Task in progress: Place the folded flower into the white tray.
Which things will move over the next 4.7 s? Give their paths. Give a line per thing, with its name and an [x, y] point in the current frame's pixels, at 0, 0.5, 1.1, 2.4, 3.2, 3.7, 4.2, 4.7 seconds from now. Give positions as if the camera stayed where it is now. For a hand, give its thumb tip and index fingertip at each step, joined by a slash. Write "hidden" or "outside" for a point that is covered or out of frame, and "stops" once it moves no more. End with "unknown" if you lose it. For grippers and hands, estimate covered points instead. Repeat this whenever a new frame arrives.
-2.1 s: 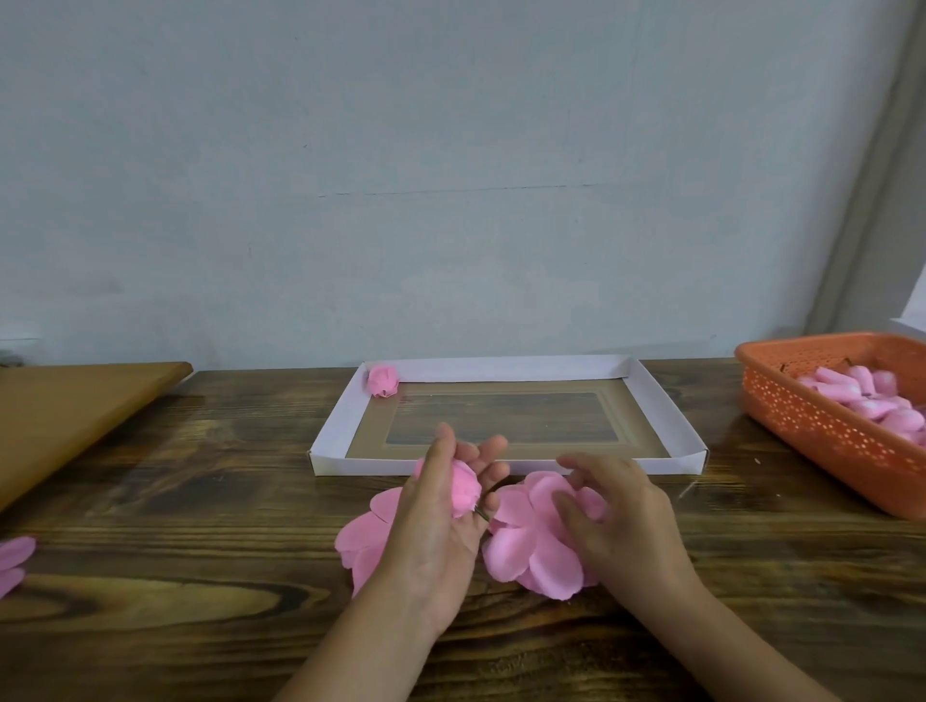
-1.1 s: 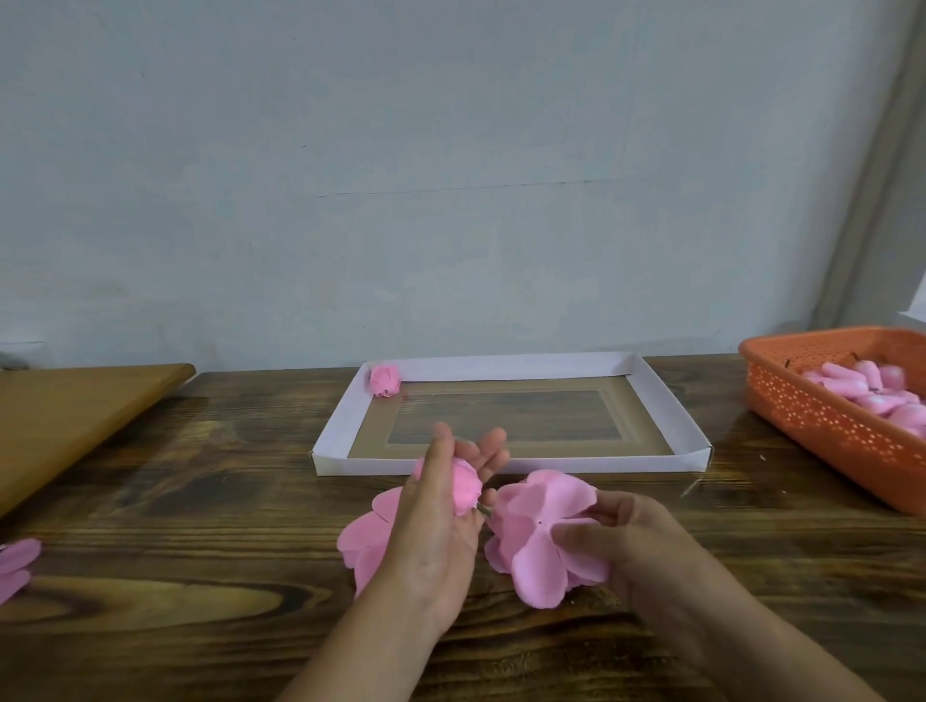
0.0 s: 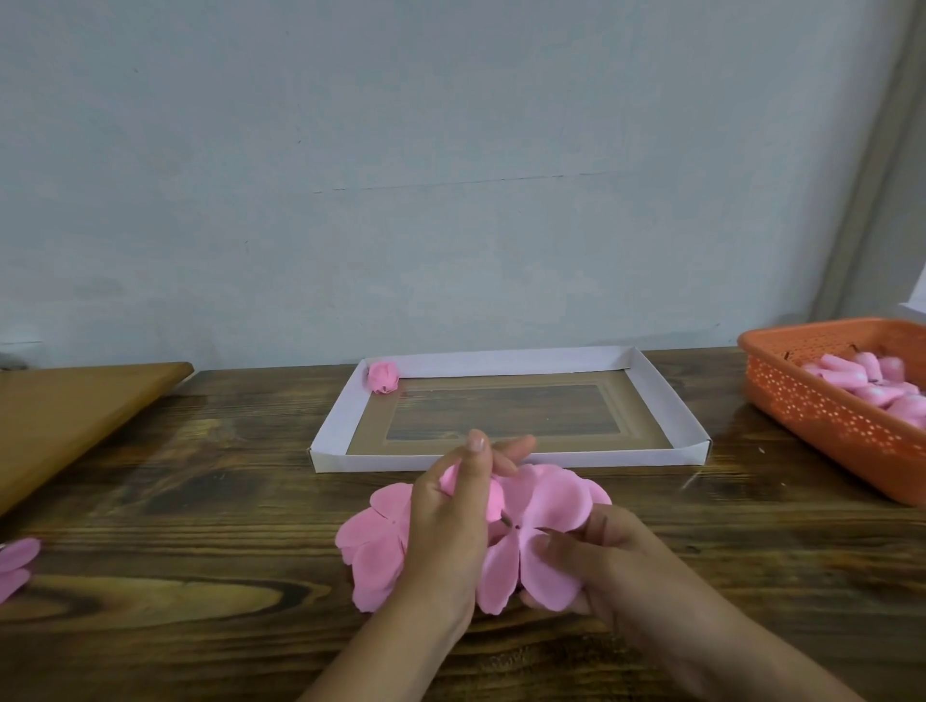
pink folded rose: [489, 496] [500, 503] [489, 494] [513, 506] [518, 505] [524, 504] stops
pink five-petal layer: [532, 533] [534, 534] [525, 518] [542, 514] [532, 535] [541, 539] [544, 541] [548, 550]
left hand: [476, 425]/[513, 480] [491, 422]/[528, 488] [467, 431]/[506, 476] [505, 444]/[552, 467] [510, 448]/[563, 461] [519, 456]/[549, 436] [540, 471]/[561, 435] [500, 458]/[564, 434]
right hand: [526, 534]/[501, 549] [527, 537]/[497, 546] [549, 564]/[494, 544] [517, 538]/[510, 548] [536, 517]/[497, 498] [536, 519]/[528, 484] [536, 516]/[530, 502] [524, 533]/[518, 519]

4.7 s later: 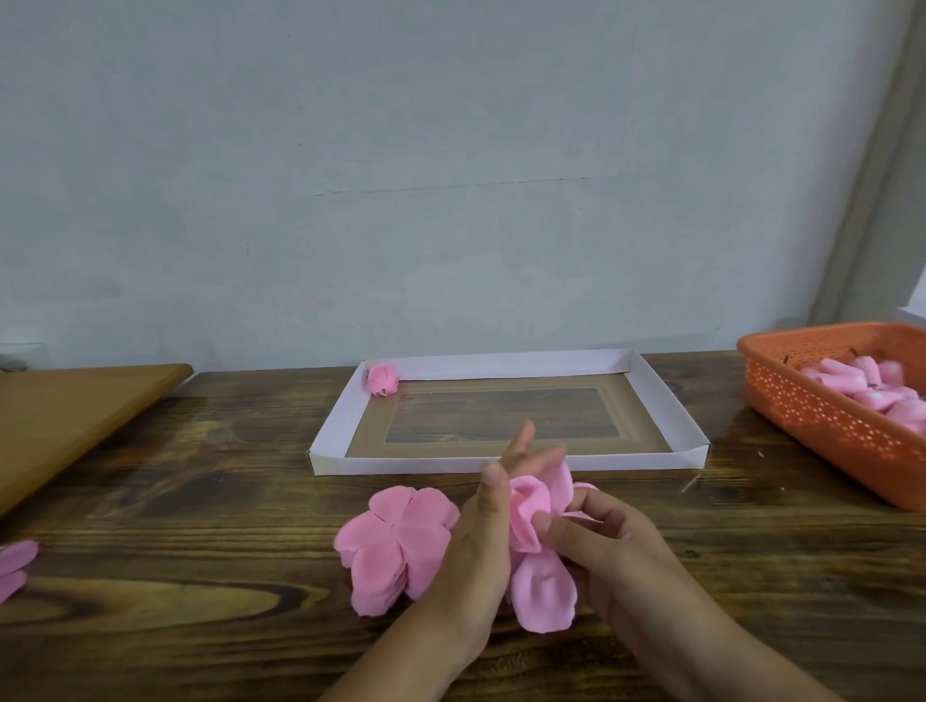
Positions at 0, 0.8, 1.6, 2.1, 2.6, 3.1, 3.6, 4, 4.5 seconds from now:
pink folded rose: [530, 510] [534, 490] [540, 485] [548, 495] [536, 493] [539, 494] [540, 492] [538, 498] [543, 503]
left hand: [499, 462]/[563, 438] [553, 495]/[556, 468] [531, 481]/[545, 465] [538, 491]/[548, 472] [534, 487]/[552, 476] [539, 480]/[549, 453] [550, 490]/[539, 471] [535, 489]/[534, 473] [542, 492]/[543, 477]
right hand: [523, 536]/[517, 523] [546, 505]/[541, 497] [549, 511]/[537, 463] [568, 505]/[556, 496] [549, 520]/[534, 480] [552, 524]/[532, 456] [549, 509]/[527, 464] [527, 550]/[523, 472] [545, 550]/[533, 474]

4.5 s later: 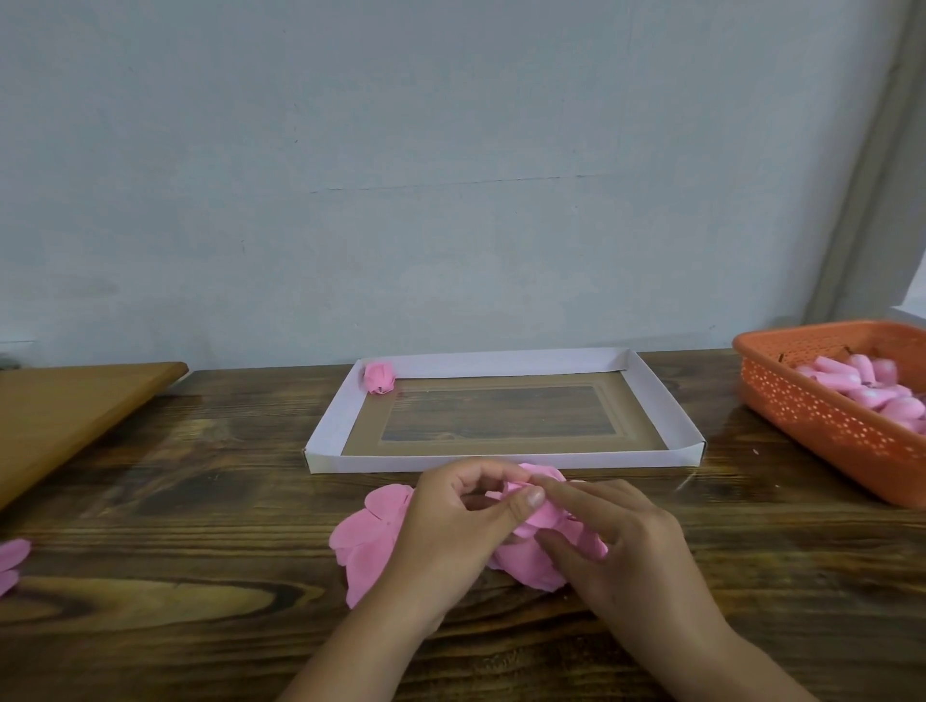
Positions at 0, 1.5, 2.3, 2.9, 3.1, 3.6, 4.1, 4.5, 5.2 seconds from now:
pink folded rose: [538, 501] [574, 458] [531, 508] [543, 489] [541, 488] [564, 473] [578, 459] [564, 467] [553, 476]
left hand: [538, 490]/[539, 474] [527, 482]/[514, 422] [517, 455]/[528, 460] [501, 458]/[535, 457] [511, 455]/[533, 447] [506, 504]/[541, 452] [540, 511]/[548, 526] [523, 473]/[536, 485] [512, 462]/[541, 496]
right hand: [541, 548]/[528, 472] [565, 491]/[571, 434] [534, 547]/[514, 500] [545, 518]/[525, 466] [546, 520]/[526, 469] [563, 496]/[536, 456] [585, 479]/[552, 440] [566, 488]/[545, 449] [553, 502]/[538, 454]

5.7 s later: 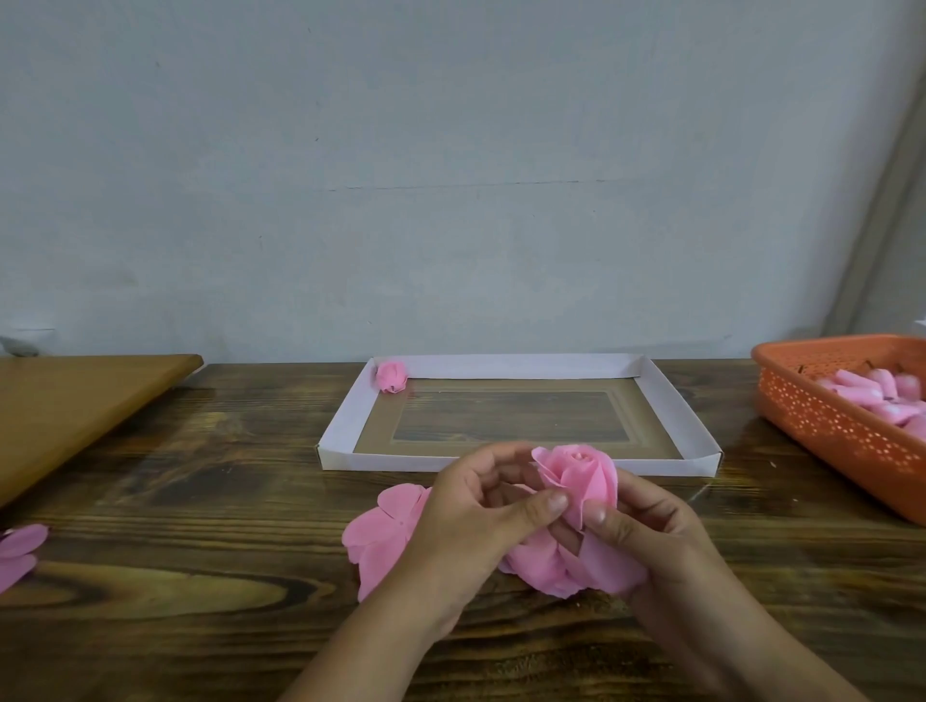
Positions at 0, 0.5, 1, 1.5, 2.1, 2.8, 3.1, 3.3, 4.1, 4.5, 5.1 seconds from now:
pink folded rose: [579, 482] [582, 476] [579, 482] [574, 490] [573, 491] [569, 499] [569, 507] [567, 508] [550, 500] stops
left hand: [578, 498]/[556, 457] [577, 508]/[563, 467] [579, 513]/[554, 442] [571, 517]/[553, 504] [566, 510]/[560, 517] [565, 495]/[568, 450] [563, 494]/[586, 455] [562, 499]/[577, 471] [534, 472]/[555, 465] [529, 470]/[548, 466] [534, 472]/[554, 475]
right hand: [574, 509]/[549, 464] [586, 507]/[553, 457] [581, 509]/[548, 463] [570, 520]/[535, 481] [571, 522]/[533, 479] [561, 536]/[526, 496] [557, 542]/[526, 511] [561, 544]/[526, 511] [641, 592]/[527, 501] [608, 589]/[520, 493] [571, 561]/[524, 498]

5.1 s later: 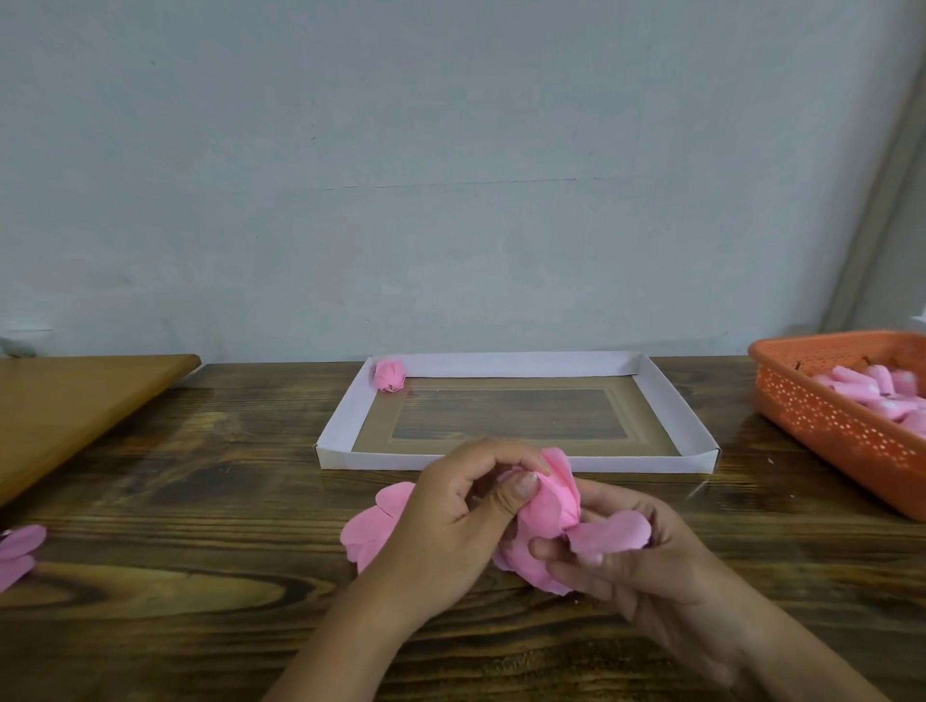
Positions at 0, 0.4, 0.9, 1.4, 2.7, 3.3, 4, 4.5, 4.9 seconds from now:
pink folded rose: [551, 499] [564, 497] [563, 504] [563, 506] [562, 523] [565, 525] [570, 523] [561, 529] [560, 531]
left hand: [531, 469]/[551, 472] [538, 474]/[561, 459] [554, 481]/[576, 464] [547, 484]/[574, 469] [564, 520]/[585, 507] [565, 525]/[572, 522] [558, 511]/[587, 500] [558, 502]/[574, 504] [546, 486]/[581, 486]
right hand: [568, 557]/[521, 495] [580, 550]/[530, 506] [587, 528]/[531, 512] [588, 534]/[532, 519] [542, 539]/[526, 502] [540, 546]/[529, 510] [543, 549]/[538, 520] [549, 527]/[527, 514] [553, 511]/[530, 511]

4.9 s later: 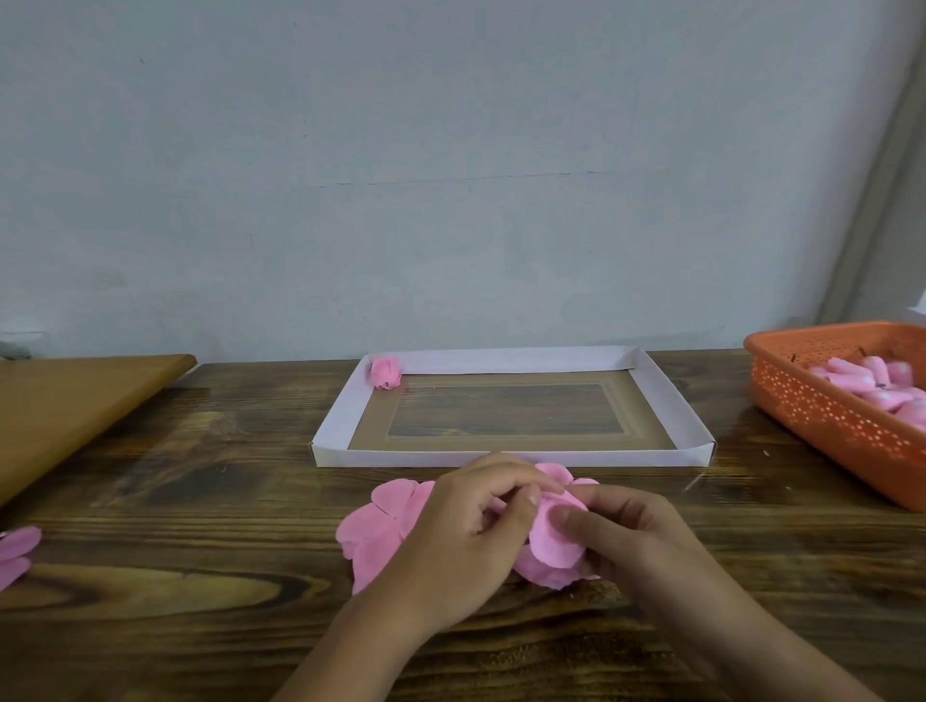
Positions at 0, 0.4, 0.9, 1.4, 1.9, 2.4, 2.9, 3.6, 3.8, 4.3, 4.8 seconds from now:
pink folded rose: [554, 525] [561, 506] [558, 509] [559, 510] [556, 515] [557, 513] [553, 518] [554, 521] [555, 521] [547, 506] [546, 515]
left hand: [539, 482]/[574, 480] [568, 516]/[559, 469] [554, 501]/[562, 484] [554, 503]/[558, 484] [554, 495]/[558, 488] [546, 493]/[556, 492] [542, 492]/[554, 493] [524, 500]/[569, 498] [532, 503]/[570, 492] [565, 516]/[553, 430] [607, 584]/[604, 487]
right hand: [546, 506]/[524, 507] [561, 498]/[542, 482] [567, 499]/[537, 482] [560, 497]/[537, 484] [546, 503]/[526, 500] [543, 508]/[524, 497] [560, 482]/[528, 502] [567, 483]/[534, 513] [565, 481]/[534, 514] [563, 502]/[529, 501] [567, 504]/[507, 500]

